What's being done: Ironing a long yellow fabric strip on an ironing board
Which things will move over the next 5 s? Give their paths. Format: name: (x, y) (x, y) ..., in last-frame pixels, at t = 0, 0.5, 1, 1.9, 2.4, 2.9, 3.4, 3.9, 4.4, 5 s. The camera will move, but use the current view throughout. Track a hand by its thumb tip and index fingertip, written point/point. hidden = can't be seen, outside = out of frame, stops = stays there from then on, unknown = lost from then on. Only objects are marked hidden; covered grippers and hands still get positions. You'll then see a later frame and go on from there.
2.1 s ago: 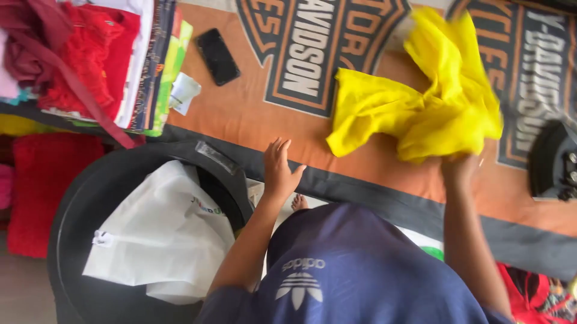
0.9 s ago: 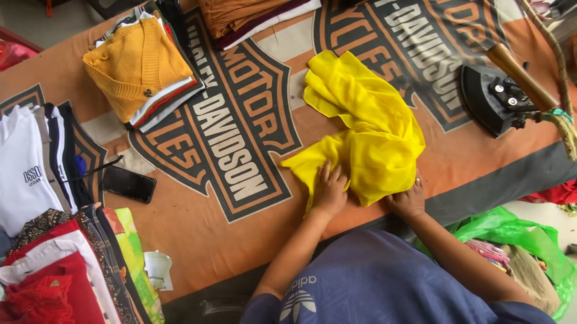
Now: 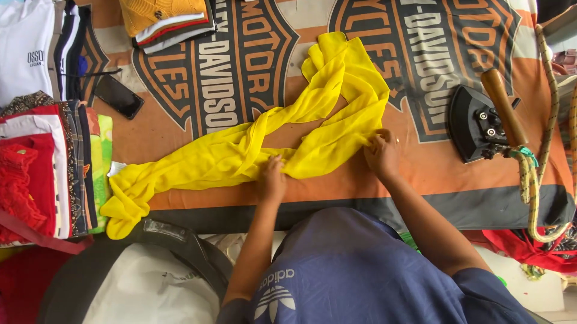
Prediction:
long yellow fabric: (266, 148) (266, 124) (249, 18) (305, 155) (295, 154) (281, 154) (279, 149) (287, 113) (273, 64) (277, 153)
left hand: (283, 174)/(279, 162) (174, 125)/(174, 128) (102, 93)/(95, 66) (192, 216)/(198, 193) (230, 181)/(231, 170) (214, 165)/(213, 162) (226, 182)/(225, 174) (157, 104)/(161, 100) (150, 115)/(159, 107) (206, 205)/(211, 201)
right hand: (363, 147)/(372, 135) (370, 98)/(367, 95) outside (446, 187)/(428, 184) (409, 135)/(407, 131) (432, 108)/(428, 108) (451, 89)/(445, 89) (449, 42)/(444, 46) (450, 55)/(454, 48) (434, 162)/(429, 165)

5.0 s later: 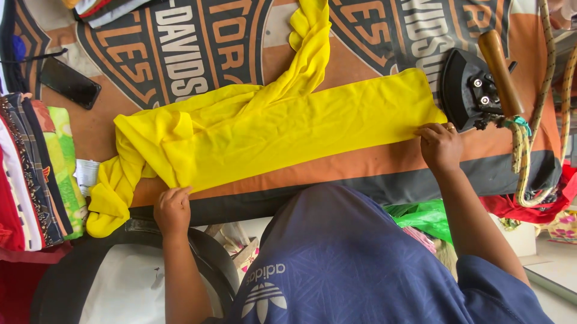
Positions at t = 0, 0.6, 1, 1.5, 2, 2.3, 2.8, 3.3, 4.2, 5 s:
long yellow fabric: (257, 131) (263, 135) (253, 138) (252, 140) (240, 161) (240, 147) (247, 141) (224, 148) (203, 160) (209, 150)
black iron with wooden handle: (478, 88) (478, 88) (478, 88) (478, 88) (478, 88) (478, 88) (478, 88) (465, 85) (244, 168) (280, 155)
left hand: (185, 193)/(190, 188) (223, 164)/(225, 159) (227, 160)/(228, 160) (217, 160)/(217, 160) (197, 162)/(200, 159) (204, 149)/(208, 150) (255, 157)/(241, 139) (214, 179)/(207, 194) (164, 175)/(152, 182) (155, 175)/(170, 176)
right hand: (422, 130)/(417, 134) (427, 116)/(431, 108) (429, 112)/(431, 106) (440, 105)/(435, 88) (441, 102)/(432, 98) (412, 91)/(415, 86) (383, 111)/(387, 89) (481, 87)/(494, 77) (287, 143)/(272, 140) (319, 141)/(318, 137)

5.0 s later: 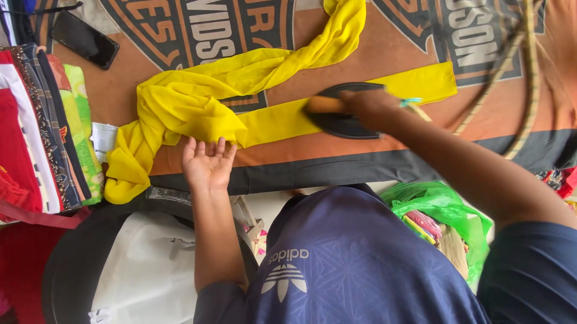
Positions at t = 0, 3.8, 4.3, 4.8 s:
long yellow fabric: (243, 117) (301, 120) (305, 129) (314, 135)
left hand: (191, 138)/(200, 143) (203, 96)/(196, 98) (200, 126)/(190, 126) (247, 135)/(229, 149)

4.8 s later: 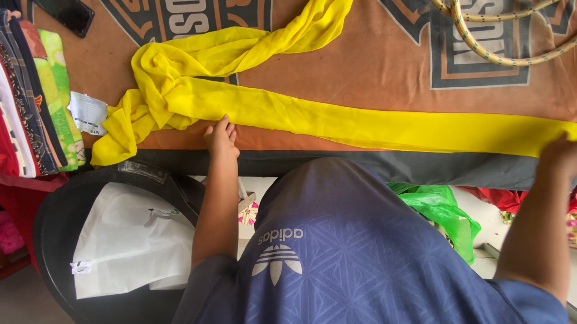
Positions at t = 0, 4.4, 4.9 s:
long yellow fabric: (302, 117) (299, 109) (311, 100)
left hand: (228, 112)/(212, 124) (211, 139)/(215, 146) (154, 128)/(163, 126)

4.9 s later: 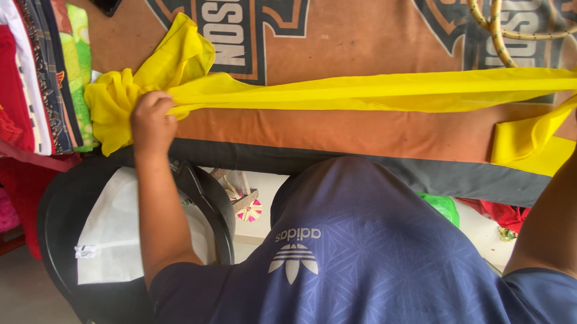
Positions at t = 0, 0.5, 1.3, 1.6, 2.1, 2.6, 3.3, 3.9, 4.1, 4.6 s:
long yellow fabric: (325, 94) (321, 100) (309, 120) (307, 121) (320, 112) (326, 91) (351, 98) (363, 112) (365, 112) (355, 100)
left hand: (164, 108)/(174, 106) (125, 99)/(128, 85) (184, 133)/(191, 128) (222, 121)/(220, 117) (171, 96)/(174, 94) (198, 62)/(192, 52) (201, 107)/(203, 92) (269, 116)/(277, 104) (305, 117)/(312, 108) (302, 123)/(307, 119)

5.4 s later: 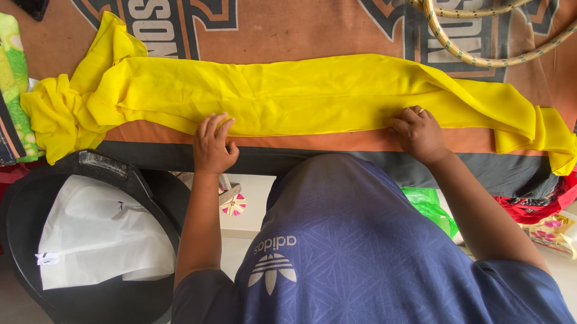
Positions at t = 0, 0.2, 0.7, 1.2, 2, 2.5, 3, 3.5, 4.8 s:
long yellow fabric: (293, 97) (292, 98) (296, 95) (305, 93) (307, 91) (308, 91) (307, 97) (312, 109) (333, 108)
left hand: (231, 142)/(232, 123) (219, 134)/(226, 121) (190, 118)/(200, 109) (169, 98)/(175, 91) (132, 84)/(127, 78) (81, 77)/(71, 72) (93, 82)/(81, 78) (130, 85)/(114, 71) (187, 96)/(175, 96)
right hand: (389, 128)/(393, 126) (396, 121)/(396, 122) (414, 123)/(415, 124) (463, 103)/(459, 98) (425, 105)/(430, 83) (459, 112)/(460, 91) (495, 115)/(480, 102) (536, 121)/(524, 109) outside

